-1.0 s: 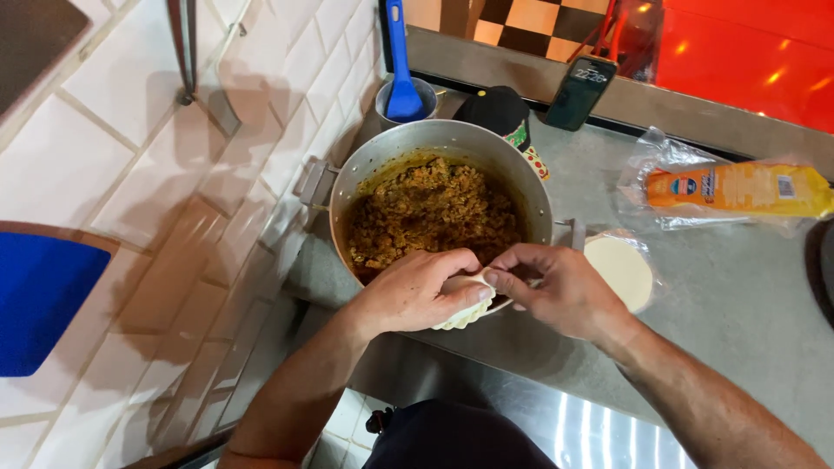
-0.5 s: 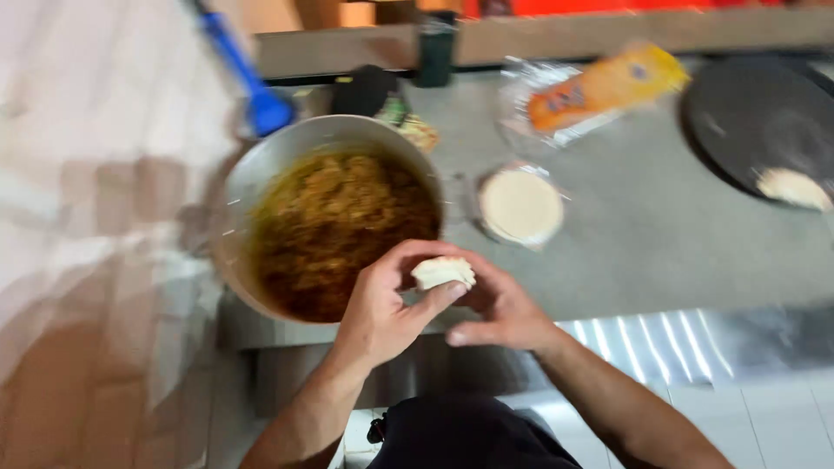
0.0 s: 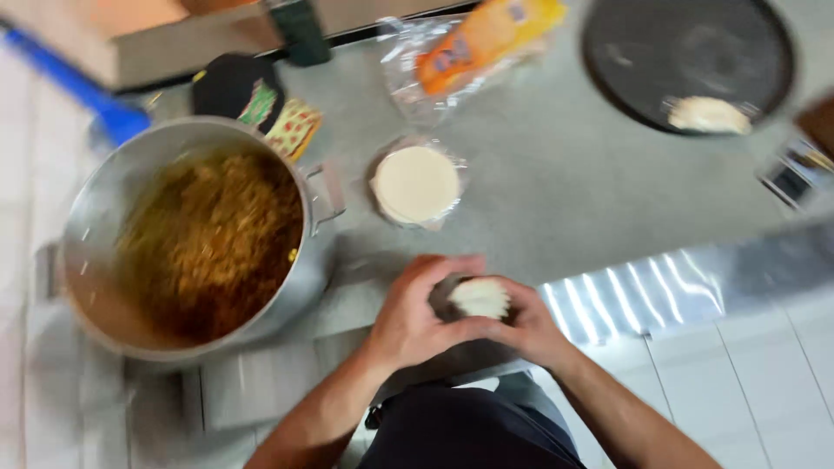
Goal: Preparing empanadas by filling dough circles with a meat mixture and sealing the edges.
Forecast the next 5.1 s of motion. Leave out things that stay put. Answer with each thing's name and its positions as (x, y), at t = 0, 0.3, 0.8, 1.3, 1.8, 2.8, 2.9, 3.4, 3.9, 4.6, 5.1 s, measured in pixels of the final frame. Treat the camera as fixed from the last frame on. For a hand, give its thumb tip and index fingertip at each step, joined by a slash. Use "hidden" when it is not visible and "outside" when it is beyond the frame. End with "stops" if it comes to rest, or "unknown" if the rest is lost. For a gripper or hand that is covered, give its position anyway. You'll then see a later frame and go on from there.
crimped empanada: (480, 298) (606, 270) (653, 228) (645, 209) (642, 202) (645, 209) (653, 204) (772, 190) (789, 140) (653, 102) (632, 113)
clear plastic separator sheet: hidden (419, 163) (412, 154) (415, 165) (394, 172) (400, 170) (389, 171) (511, 123) (627, 77) (607, 100) (606, 94)
left hand: (478, 308)/(468, 263) (460, 203)/(439, 169) (456, 154)/(441, 142) (463, 165)/(448, 149) (421, 160)/(413, 161) (428, 153)/(414, 148) (397, 142)/(389, 143) outside (688, 75)/(672, 67) (622, 85)/(613, 82) (623, 87)/(613, 84)
right hand: (477, 328)/(467, 289) (606, 289)/(588, 261) (662, 243)/(642, 222) (654, 214)/(633, 194) (654, 210)/(633, 189) (657, 219)/(635, 198) (669, 216)/(646, 194) (785, 192)/(766, 168) (807, 143)/(789, 115) (683, 100)/(650, 85) (659, 107)/(632, 90)

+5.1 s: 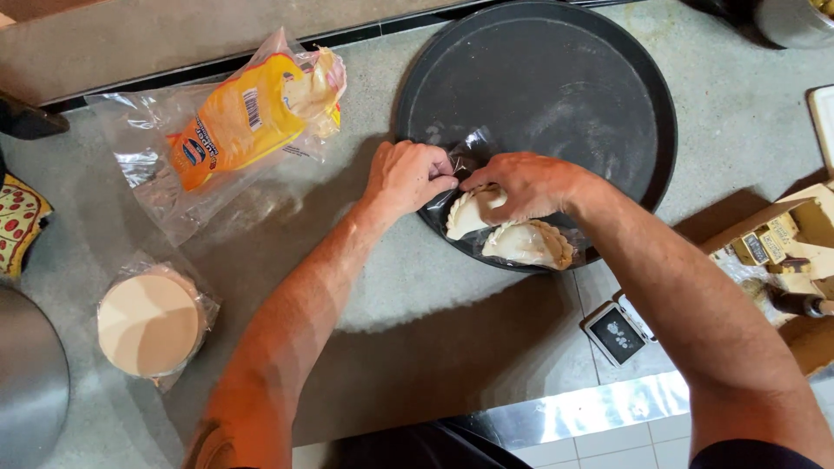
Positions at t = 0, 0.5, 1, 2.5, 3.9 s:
crimped empanada: (474, 211) (494, 186) stops
clear plastic separator sheet: (464, 169) (472, 145) stops
small wooden stamp: (657, 277) (657, 277) (664, 278) (547, 216) (640, 300)
left hand: (453, 184)/(444, 177) (455, 140)/(446, 115) (472, 190)/(468, 171) (481, 298)/(476, 288) (465, 333)/(454, 325)
right hand: (488, 219)/(466, 186) (658, 299)/(664, 272) (672, 299)/(673, 274) (562, 234)/(564, 204) (639, 330)/(648, 309)

